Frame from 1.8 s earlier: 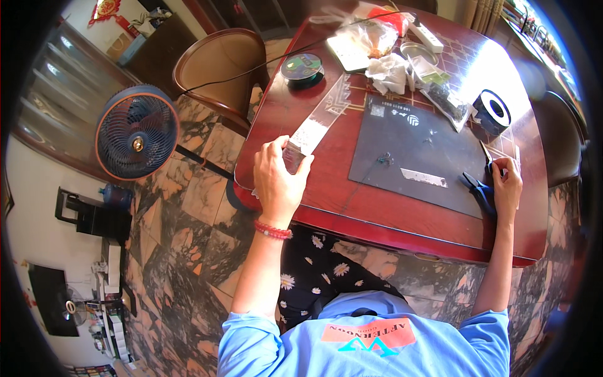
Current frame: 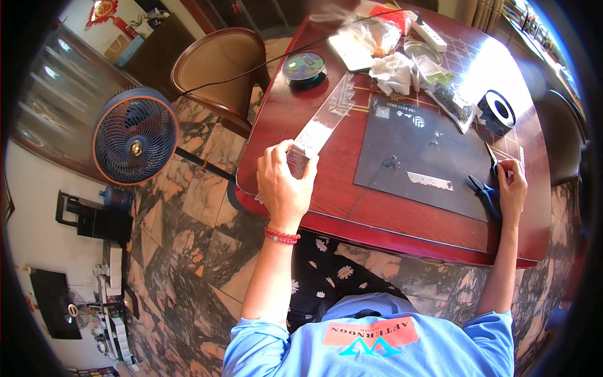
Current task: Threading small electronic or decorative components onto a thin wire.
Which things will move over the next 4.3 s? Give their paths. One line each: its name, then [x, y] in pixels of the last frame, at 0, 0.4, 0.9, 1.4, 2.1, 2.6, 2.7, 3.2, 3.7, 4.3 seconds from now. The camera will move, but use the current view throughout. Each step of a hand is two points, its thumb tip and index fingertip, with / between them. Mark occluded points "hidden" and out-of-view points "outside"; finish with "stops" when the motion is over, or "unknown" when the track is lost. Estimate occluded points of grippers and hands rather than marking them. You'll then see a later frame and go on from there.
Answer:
right hand: [498, 163]/[500, 161] [498, 162]/[499, 161] [498, 162]/[499, 161] [498, 163]/[499, 161] [497, 163]/[499, 161] [498, 163]/[499, 161] [498, 163]/[499, 161] [497, 163]/[499, 161] [512, 160]/[513, 160] unknown

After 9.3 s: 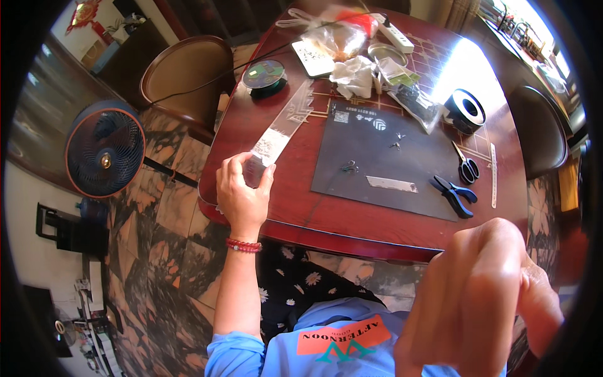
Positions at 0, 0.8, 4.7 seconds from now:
green wire spool: [265, 77] [265, 77] [250, 119]
left hand: [267, 162]/[247, 152] [265, 164]/[244, 156] [283, 139]/[205, 65]

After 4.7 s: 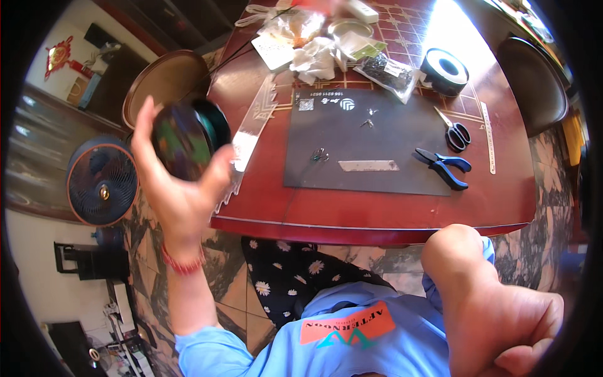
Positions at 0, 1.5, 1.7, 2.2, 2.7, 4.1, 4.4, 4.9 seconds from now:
green wire spool: [190, 138] [437, 192] [440, 175] [457, 165] [450, 178] stops
left hand: [231, 145]/[146, 98] [253, 290]/[265, 289] [259, 286]/[266, 284] [254, 282]/[252, 280] [291, 286]/[287, 284] [253, 284]/[248, 283] [294, 286]/[289, 284] [299, 282]/[295, 279]

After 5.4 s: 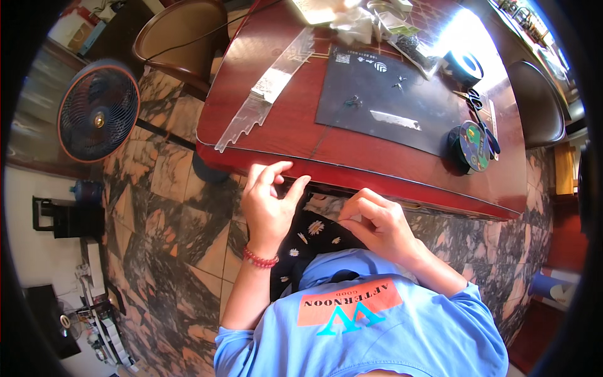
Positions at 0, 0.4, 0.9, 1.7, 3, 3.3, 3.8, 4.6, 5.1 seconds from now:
thin green wire with small components: [327, 125] [325, 130] [314, 137] [308, 131] [286, 147] [287, 144] [288, 143] [289, 144] [293, 144]
left hand: [300, 175]/[285, 161] [304, 165]/[298, 164] [273, 170]/[274, 173] [247, 165]/[252, 166] [213, 191]/[221, 192] [211, 191]/[218, 191] [210, 192]/[217, 190] [206, 192]/[215, 192] [205, 190]/[216, 186]
right hand: [342, 221]/[346, 216] [337, 234]/[342, 228] [352, 212]/[354, 209] [343, 162]/[346, 160] [361, 151]/[363, 150] stops

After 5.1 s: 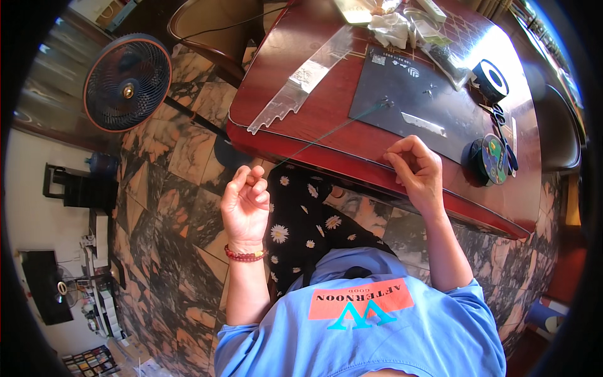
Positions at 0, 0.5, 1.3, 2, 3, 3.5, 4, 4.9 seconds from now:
thin green wire with small components: [322, 136] [326, 138] [330, 140] [338, 135] [353, 133] [353, 133] [353, 133] hidden
left hand: [231, 170]/[243, 167] [245, 166]/[259, 160] [288, 177]/[283, 168] [279, 175]/[277, 175] [290, 162]/[287, 156] [308, 88]/[284, 71] [310, 87]/[291, 68] [312, 87]/[294, 69]
right hand: [385, 151]/[390, 152] [385, 150]/[389, 151] [385, 151]/[389, 152] [386, 150]/[390, 151] [312, 187]/[316, 176] [372, 114]/[373, 110] [392, 110]/[392, 105] [384, 103]/[387, 99]

